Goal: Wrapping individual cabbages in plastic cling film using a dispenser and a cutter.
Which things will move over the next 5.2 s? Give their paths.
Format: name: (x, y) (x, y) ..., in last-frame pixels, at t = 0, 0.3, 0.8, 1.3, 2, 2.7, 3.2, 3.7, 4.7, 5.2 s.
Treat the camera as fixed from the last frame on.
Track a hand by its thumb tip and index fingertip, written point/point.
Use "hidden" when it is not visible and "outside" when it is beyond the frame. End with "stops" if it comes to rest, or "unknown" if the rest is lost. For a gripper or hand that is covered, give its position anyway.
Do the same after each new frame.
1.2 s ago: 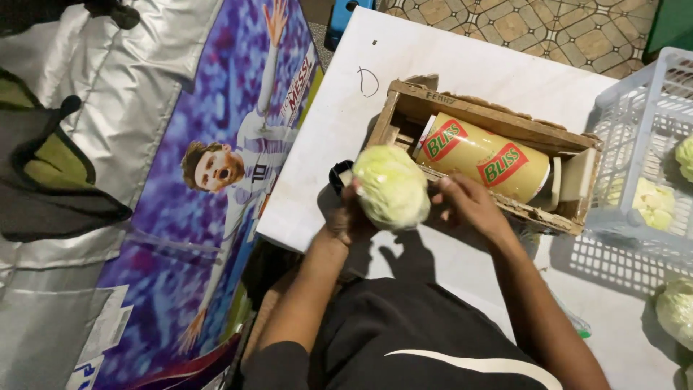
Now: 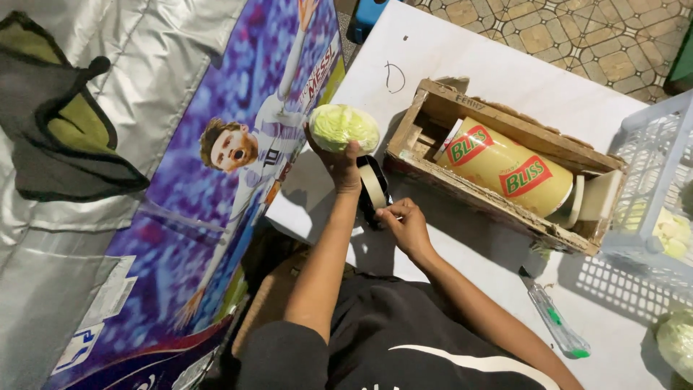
pale green cabbage wrapped in cling film: (343, 129) (344, 130) (343, 128) (347, 125) (433, 147) (471, 174) stops
left hand: (363, 140)/(306, 123) (363, 138)/(307, 124) (355, 134)/(307, 120) (347, 125)/(311, 112) (436, 157)/(400, 116) (500, 189)/(440, 143) stops
right hand: (377, 211)/(378, 213) (387, 238)/(386, 242) (384, 233)/(386, 240) (385, 230)/(387, 233) (465, 215)/(462, 230) (500, 200)/(495, 221) (496, 196)/(489, 219) (498, 205)/(496, 234) (509, 194)/(502, 213) (487, 203)/(484, 222)

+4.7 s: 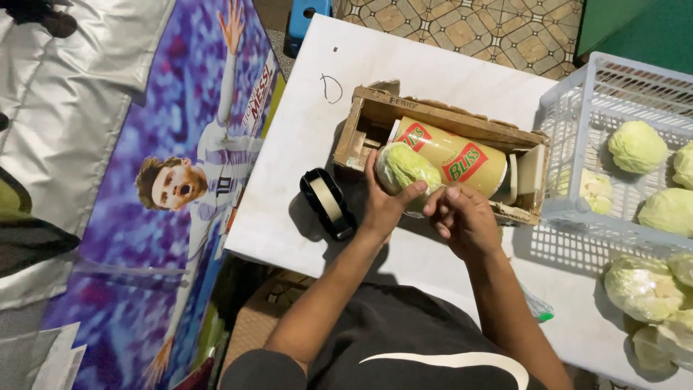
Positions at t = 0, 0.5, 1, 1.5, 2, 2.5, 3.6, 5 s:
pale green cabbage wrapped in cling film: (408, 175) (408, 175) (407, 175) (403, 173) (398, 173) (410, 178) (444, 203) (453, 238)
left hand: (431, 181)/(376, 148) (434, 180)/(377, 147) (431, 180)/(375, 148) (420, 177)/(369, 149) (412, 171)/(366, 147) (418, 171)/(386, 149) (453, 206)/(402, 169) (441, 237)/(412, 193)
right hand: (448, 187)/(446, 205) (431, 198)/(432, 216) (425, 196)/(427, 223) (419, 197)/(428, 221) (430, 202)/(423, 208) (446, 192)/(432, 212) (455, 218)/(466, 180) (517, 232)/(479, 211)

